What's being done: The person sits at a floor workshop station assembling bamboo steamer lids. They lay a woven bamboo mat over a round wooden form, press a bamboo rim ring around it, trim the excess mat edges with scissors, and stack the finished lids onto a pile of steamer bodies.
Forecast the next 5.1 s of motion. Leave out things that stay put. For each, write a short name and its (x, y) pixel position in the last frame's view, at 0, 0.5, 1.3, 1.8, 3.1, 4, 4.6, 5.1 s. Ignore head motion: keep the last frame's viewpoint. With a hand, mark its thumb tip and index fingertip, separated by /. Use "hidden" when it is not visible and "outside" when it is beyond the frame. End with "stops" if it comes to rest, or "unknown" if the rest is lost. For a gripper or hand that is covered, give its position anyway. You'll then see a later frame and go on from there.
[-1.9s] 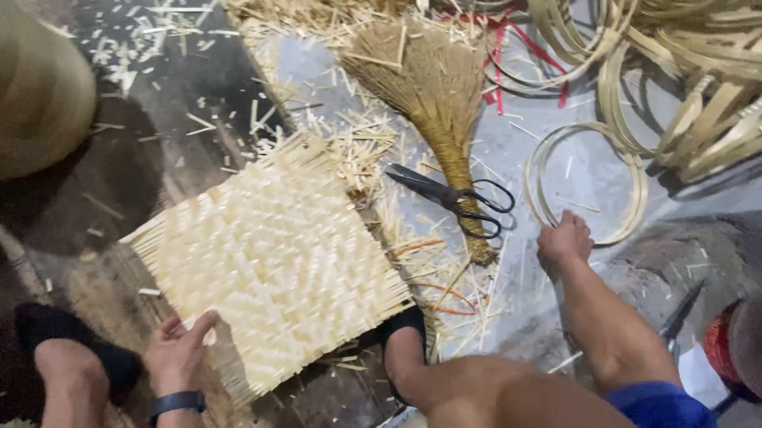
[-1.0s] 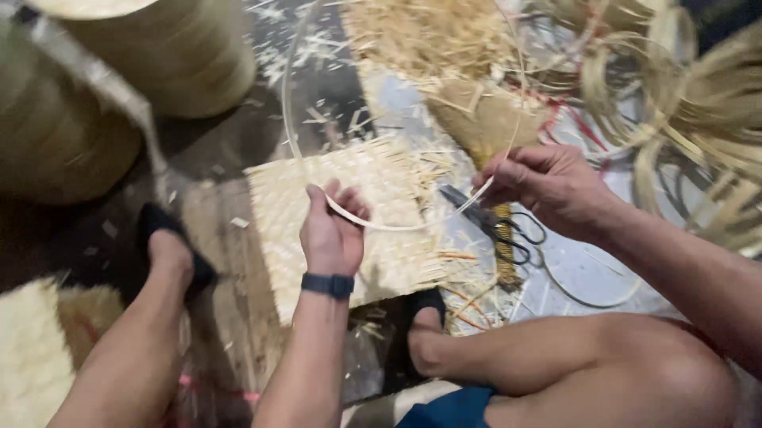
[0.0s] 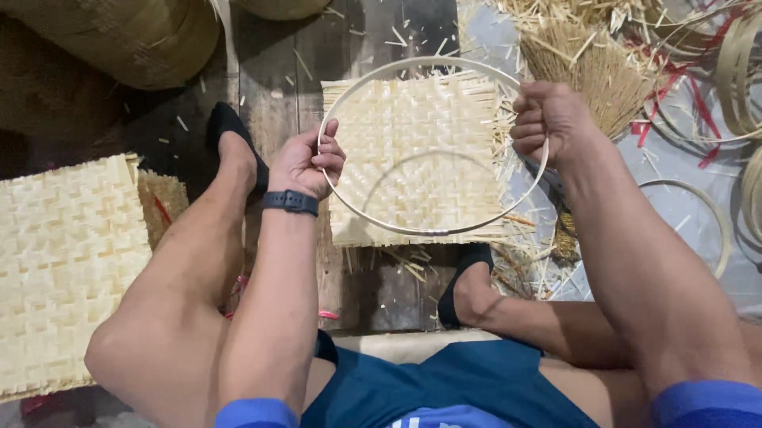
bamboo rim ring: (433, 146) (413, 150) (412, 160) (412, 170) (419, 168) (412, 194) (406, 197) (401, 199)
left hand: (323, 122)/(333, 125) (327, 142)/(326, 143) (340, 175)/(334, 172) (343, 177)/(337, 174) (414, 77)/(408, 85) (399, 101)/(393, 109) (340, 132)/(338, 150) (341, 137)/(347, 156)
right hand: (522, 84)/(522, 105) (486, 138)/(487, 123) (483, 143)/(489, 136) (483, 148)/(490, 143) (427, 82)/(429, 70) (452, 97)/(452, 103) (357, 107)/(391, 124) (370, 102)/(382, 104)

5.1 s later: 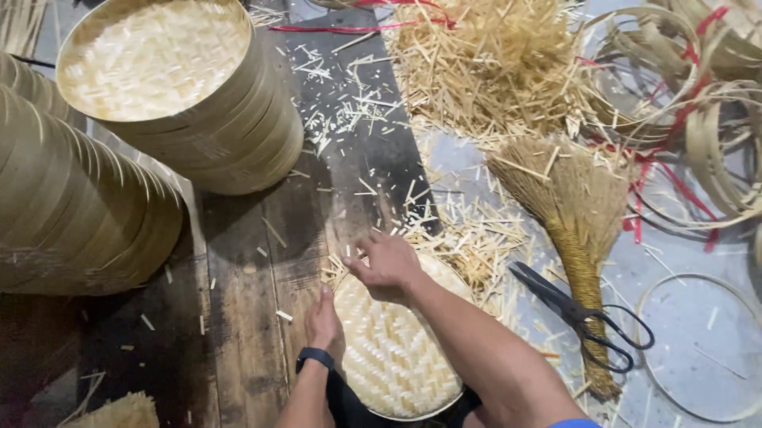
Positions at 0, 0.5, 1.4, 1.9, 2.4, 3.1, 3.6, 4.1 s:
woven bamboo mat: (399, 339) (399, 339) (405, 332) (415, 343) (414, 328) (400, 332) (402, 336) (401, 338)
bamboo rim ring: (402, 336) (387, 327) (407, 331) (415, 343) (412, 328) (393, 332) (398, 336) (398, 338)
round wooden form: hidden hidden hidden (413, 344) (412, 327) (394, 330) (398, 336) (398, 337)
black scissors: (575, 314) (575, 314) (575, 314) (575, 314) (566, 299) (500, 314) (462, 285) (459, 279)
left hand: (326, 286)/(336, 298) (321, 306)/(294, 306) (310, 331)/(331, 331) (317, 316)/(320, 310) (425, 296)/(365, 293) (436, 328)/(405, 288) (440, 335)/(406, 294) (434, 366)/(425, 308)
right hand: (348, 261)/(361, 253) (609, 350)/(611, 335) (489, 287)/(467, 292) (501, 319)/(488, 312) (559, 311)/(584, 288) (504, 338)/(520, 320) (478, 293)/(497, 284) (486, 297)/(501, 285)

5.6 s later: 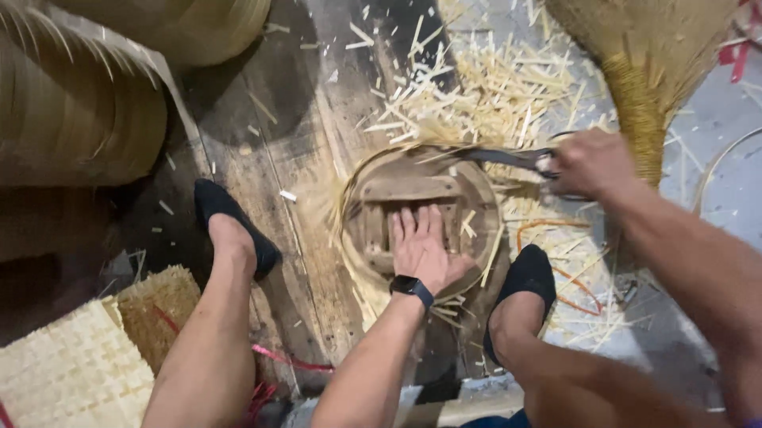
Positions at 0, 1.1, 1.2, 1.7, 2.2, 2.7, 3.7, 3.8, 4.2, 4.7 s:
woven bamboo mat: (419, 224) (416, 223) (414, 221) (415, 224) (408, 239) (410, 239) (416, 236) (415, 238) stops
bamboo rim ring: (420, 224) (417, 223) (415, 221) (415, 226) (408, 240) (410, 239) (416, 236) (415, 238) stops
round wooden form: (419, 224) (417, 224) (414, 222) (415, 227) (408, 240) (410, 239) (416, 236) (415, 238) stops
black scissors: (524, 159) (497, 162) (484, 159) (491, 162) (488, 177) (494, 173) (509, 170) (498, 175) (513, 167) (497, 136)
left hand: (470, 254)/(427, 202) (479, 228)/(410, 185) (475, 224)/(410, 181) (466, 261)/(428, 191) (438, 292)/(441, 222) (471, 239)/(418, 209) (447, 295)/(440, 235) (447, 298)/(443, 237) (418, 311)/(443, 254) (429, 306)/(442, 258)
right hand: (550, 181)/(567, 166) (514, 182)/(542, 167) (508, 182)/(529, 164) (523, 177)/(535, 163) (520, 189)/(536, 173) (530, 185)/(544, 169) (542, 183)/(560, 173) (530, 187)/(550, 166) (561, 177)/(565, 168) (533, 145)/(541, 143)

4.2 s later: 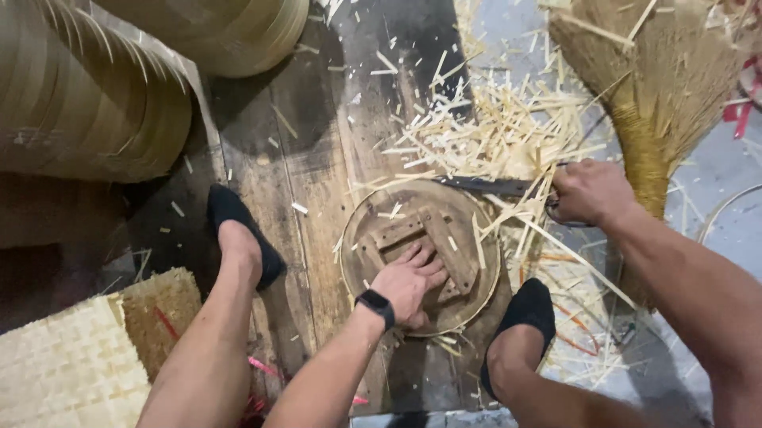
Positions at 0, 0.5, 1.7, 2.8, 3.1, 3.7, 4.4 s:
woven bamboo mat: (420, 257) (419, 258) hidden hidden hidden hidden (421, 200)
bamboo rim ring: (420, 257) (419, 258) (423, 271) (415, 257) (422, 251) (417, 227) (421, 200)
round wooden form: (420, 257) (418, 259) (418, 273) (412, 261) (416, 257) (415, 235) (498, 277)
black scissors: (522, 189) (509, 158) (568, 218) stops
left hand: (418, 324)/(447, 269) (429, 320)/(445, 273) (466, 209)/(446, 197) (343, 257)/(340, 262) (355, 275)/(357, 277) (387, 288)/(382, 288) (388, 270)/(365, 223)
right hand: (564, 202)/(567, 194) (538, 170)/(545, 168) (496, 254)/(498, 260) (483, 280)/(486, 278) (495, 262)/(496, 257) (488, 252)/(496, 250) (570, 235)/(513, 218)

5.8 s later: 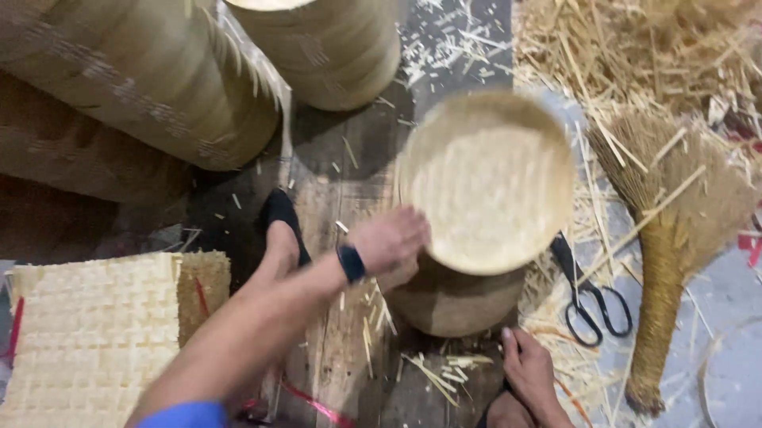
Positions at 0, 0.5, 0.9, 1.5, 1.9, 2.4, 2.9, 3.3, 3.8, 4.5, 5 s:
woven bamboo mat: (486, 184) outside outside hidden hidden hidden hidden hidden hidden hidden hidden
bamboo rim ring: (486, 182) outside outside hidden hidden hidden hidden hidden hidden hidden hidden
round wooden form: (457, 285) (445, 259) (445, 259) (445, 259) (445, 259) (445, 259) (445, 259) (445, 259) hidden hidden hidden
woven bamboo mat: (93, 339) (93, 339) (93, 339) (97, 370) (31, 284) (464, 262) (466, 254) (518, 269) (461, 251) stops
bamboo rim ring: (738, 386) (738, 386) (738, 386) (738, 386) (738, 386) (738, 386) (738, 386) (738, 386) (738, 386) outside (595, 277)
left hand: (414, 240)/(424, 230) (292, 6)/outside (287, 14)/outside (189, 380)/(108, 366) (40, 387)/(28, 372) (440, 338)/(444, 298) (397, 256)/(388, 255) (473, 322)/(473, 323) (389, 257)/(378, 257) (388, 245)/(349, 223) (404, 207)/(439, 202)
right hand: (506, 333)/(511, 346) (511, 343)/(512, 347) (506, 353)/(510, 355) (507, 327)/(510, 322) (511, 312)/(515, 322) (557, 284)/(547, 286) (476, 290)/(491, 260) (459, 305)/(463, 272) (460, 297)/(467, 260) outside (662, 349)/(642, 329)

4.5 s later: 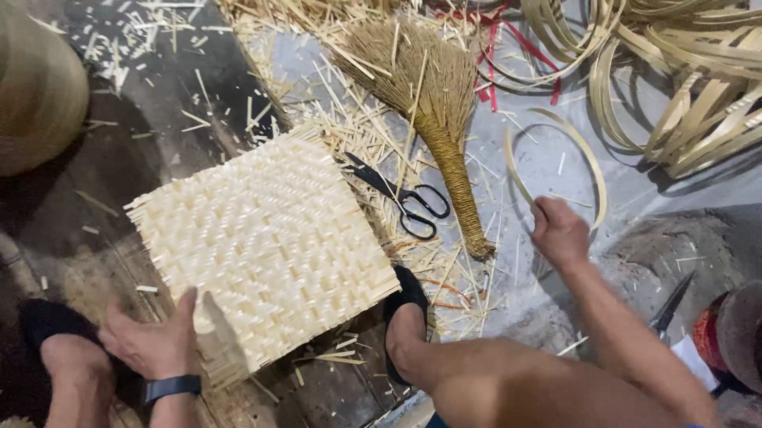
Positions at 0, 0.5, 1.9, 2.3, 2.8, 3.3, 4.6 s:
bamboo rim ring: (555, 170) (256, 206) (249, 308) (245, 266) (263, 256) (261, 248) (265, 253)
left hand: (193, 292)/(126, 300) (107, 258)/(178, 222) (104, 283)/(120, 310) (133, 308)/(163, 291) (192, 304)/(185, 292) (200, 305)/(188, 300) (213, 212)/(189, 199)
right hand: (536, 208)/(536, 204) (398, 238)/(377, 232) (329, 200)/(327, 220) (334, 189)/(330, 184) (337, 208)/(331, 188) (328, 198)/(334, 189) (280, 332)/(264, 277)

